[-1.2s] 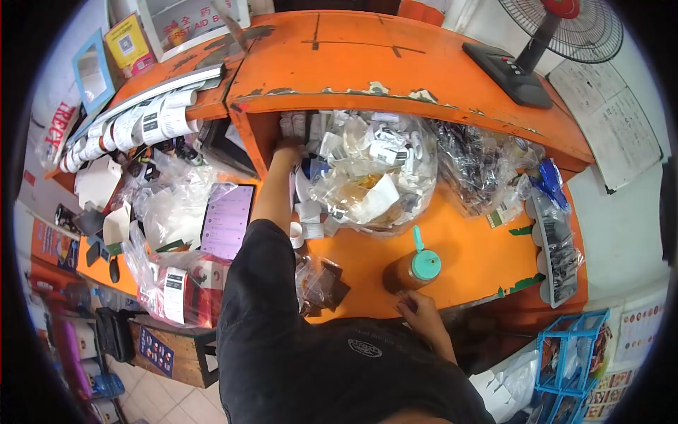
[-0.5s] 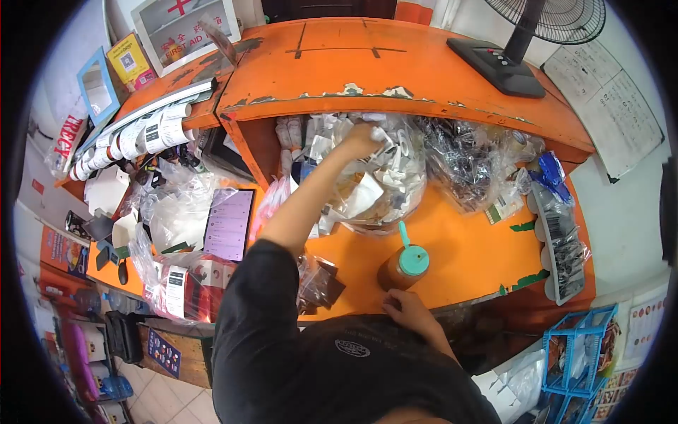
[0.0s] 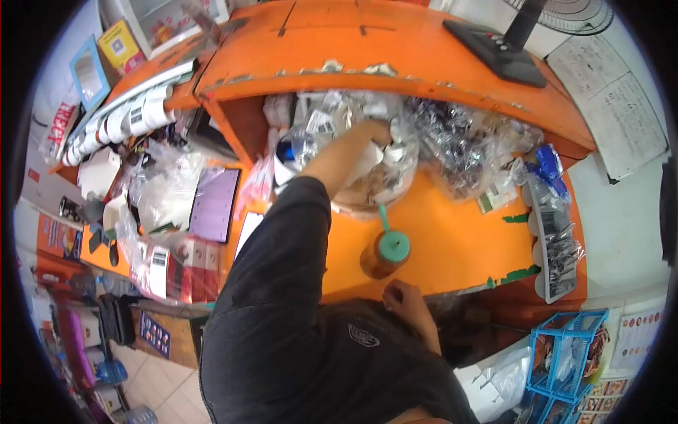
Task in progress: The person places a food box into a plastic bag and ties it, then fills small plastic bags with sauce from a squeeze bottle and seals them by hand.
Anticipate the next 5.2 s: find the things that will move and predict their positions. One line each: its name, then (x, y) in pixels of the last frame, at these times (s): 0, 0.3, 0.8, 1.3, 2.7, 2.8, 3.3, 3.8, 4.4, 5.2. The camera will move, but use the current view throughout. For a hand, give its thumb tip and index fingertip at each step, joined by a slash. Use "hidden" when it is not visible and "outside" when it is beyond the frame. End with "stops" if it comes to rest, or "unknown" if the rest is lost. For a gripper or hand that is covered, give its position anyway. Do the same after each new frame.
small clear plastic sauce bag: hidden hidden hidden hidden hidden hidden hidden hidden (370, 294) (359, 270)
small white paper slip: hidden (278, 214) (278, 214) (278, 214) (278, 214) (278, 214) (278, 214) (260, 197) (340, 211) hidden
curled white receipt strip: (295, 203) (295, 203) (295, 203) (291, 195) (385, 142) (392, 138) hidden hidden hidden hidden
crumpled white receipt scrap: (396, 129) (381, 117) hidden hidden hidden hidden hidden hidden hidden hidden
left hand: (383, 147)/(384, 138) (378, 125)/(388, 108) (321, 213)/(285, 189) (328, 203)/(309, 193) (385, 146)/(384, 140) (386, 146)/(389, 129) (280, 187)/(275, 186) (277, 196)/(273, 188) (368, 209)/(372, 200) (355, 259)/(342, 260)
right hand: (387, 294)/(389, 295) (367, 297)/(370, 296) (347, 299)/(355, 298) (353, 302)/(360, 301) (376, 301)/(382, 300) (378, 303)/(383, 301) (368, 304)/(377, 305) (364, 302)/(368, 302) (379, 294)/(381, 295) (366, 272)/(366, 276)

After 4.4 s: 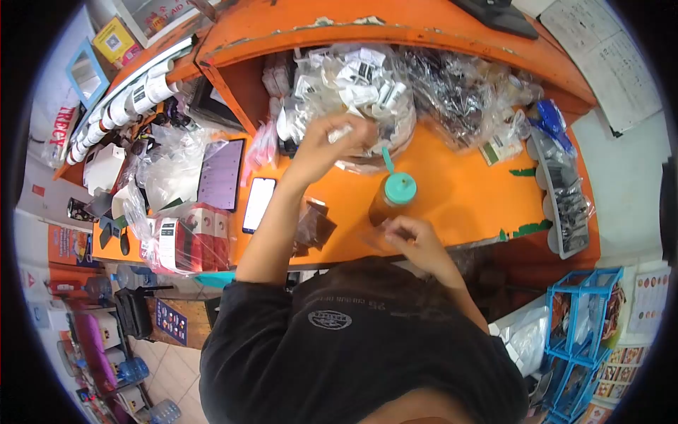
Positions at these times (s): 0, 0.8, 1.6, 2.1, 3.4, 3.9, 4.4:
squeeze bottle with teal cap: (393, 198) (393, 198) (393, 198) (393, 198) (460, 132) (444, 85) (454, 80)
small clear plastic sauce bag: (379, 235) (366, 210) (368, 211) (379, 202) (359, 193) (337, 217) (339, 211)
left hand: (367, 136)/(372, 131) (360, 197)/(348, 201) (364, 223)/(358, 195) (390, 217)/(375, 193) (371, 220)/(383, 167) (343, 220)/(368, 155) (340, 206)/(356, 159)
right hand: (388, 235)/(391, 237) (373, 212)/(374, 216) (380, 213)/(383, 225) (378, 226)/(378, 216) (444, 146)/(424, 117) (403, 131)/(405, 125) (418, 118)/(409, 105)

